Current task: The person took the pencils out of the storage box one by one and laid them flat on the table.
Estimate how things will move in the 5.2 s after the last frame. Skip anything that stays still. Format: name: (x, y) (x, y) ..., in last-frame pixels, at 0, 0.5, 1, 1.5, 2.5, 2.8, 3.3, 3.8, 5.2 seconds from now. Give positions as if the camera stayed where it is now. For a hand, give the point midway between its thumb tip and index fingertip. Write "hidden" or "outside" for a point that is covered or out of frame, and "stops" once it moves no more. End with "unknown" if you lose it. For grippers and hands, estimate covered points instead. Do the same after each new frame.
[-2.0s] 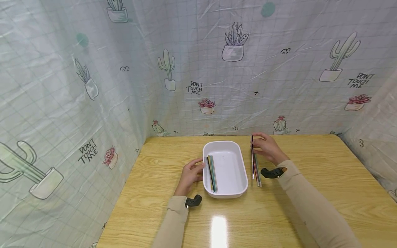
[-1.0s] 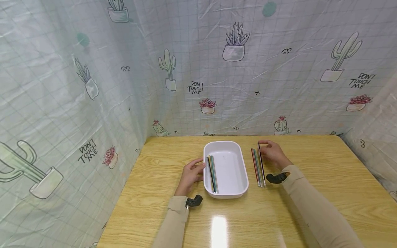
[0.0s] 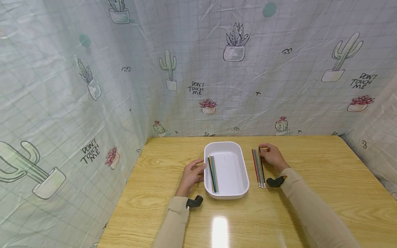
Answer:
right hand: (259, 150) (259, 151) (257, 145) (241, 138) (218, 143) (216, 146) (212, 150) (211, 157) (211, 157)

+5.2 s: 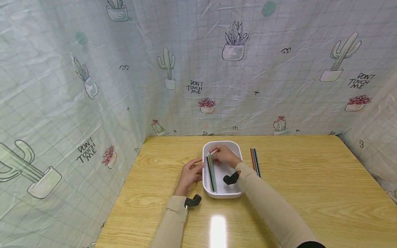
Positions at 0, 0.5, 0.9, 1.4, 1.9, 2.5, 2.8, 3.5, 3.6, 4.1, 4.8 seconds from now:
teal pencil: (213, 172) (214, 172) (215, 171) (217, 170) (223, 165) (235, 157) (244, 157) (255, 159) (257, 160) (261, 162) (262, 166)
right hand: (210, 156) (210, 155) (212, 154) (215, 152) (222, 144) (234, 135) (241, 135) (253, 139) (254, 140) (258, 143) (259, 147)

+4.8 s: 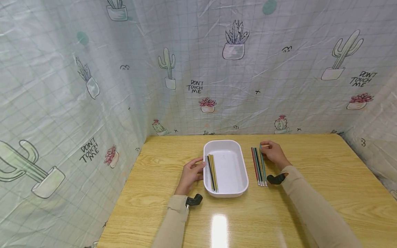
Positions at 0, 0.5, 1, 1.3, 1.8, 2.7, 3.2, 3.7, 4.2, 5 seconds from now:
right hand: (260, 146) (259, 148) (259, 146) (255, 141) (239, 135) (219, 139) (215, 145) (213, 152) (213, 156) (214, 158)

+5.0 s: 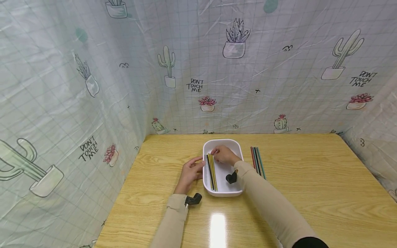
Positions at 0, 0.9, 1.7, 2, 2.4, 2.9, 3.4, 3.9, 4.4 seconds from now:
yellow pencil: (215, 172) (214, 171) (214, 170) (215, 171) (218, 168) (222, 163) (228, 156) (237, 152) (246, 153)
right hand: (213, 157) (210, 155) (210, 155) (211, 153) (215, 150) (219, 143) (226, 135) (236, 132) (244, 133)

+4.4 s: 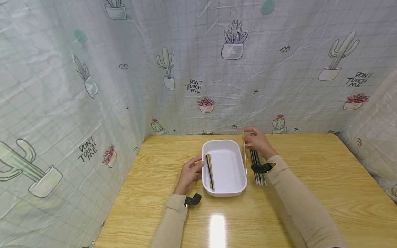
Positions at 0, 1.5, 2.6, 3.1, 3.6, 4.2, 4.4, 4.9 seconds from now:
yellow pencil: (245, 153) (264, 163) stops
right hand: (242, 133) (261, 143) (259, 147) (261, 147) (259, 139) (236, 133) (228, 135) (214, 141)

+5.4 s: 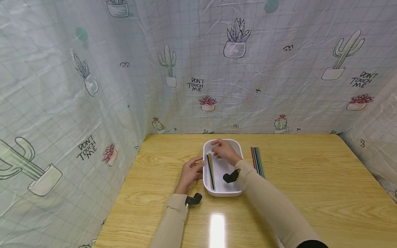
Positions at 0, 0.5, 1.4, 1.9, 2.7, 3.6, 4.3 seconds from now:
yellow pencil: (212, 172) (212, 172) (213, 172) (213, 171) (215, 167) (232, 155) (252, 154)
right hand: (210, 148) (210, 155) (210, 157) (210, 155) (212, 150) (230, 134) (249, 133)

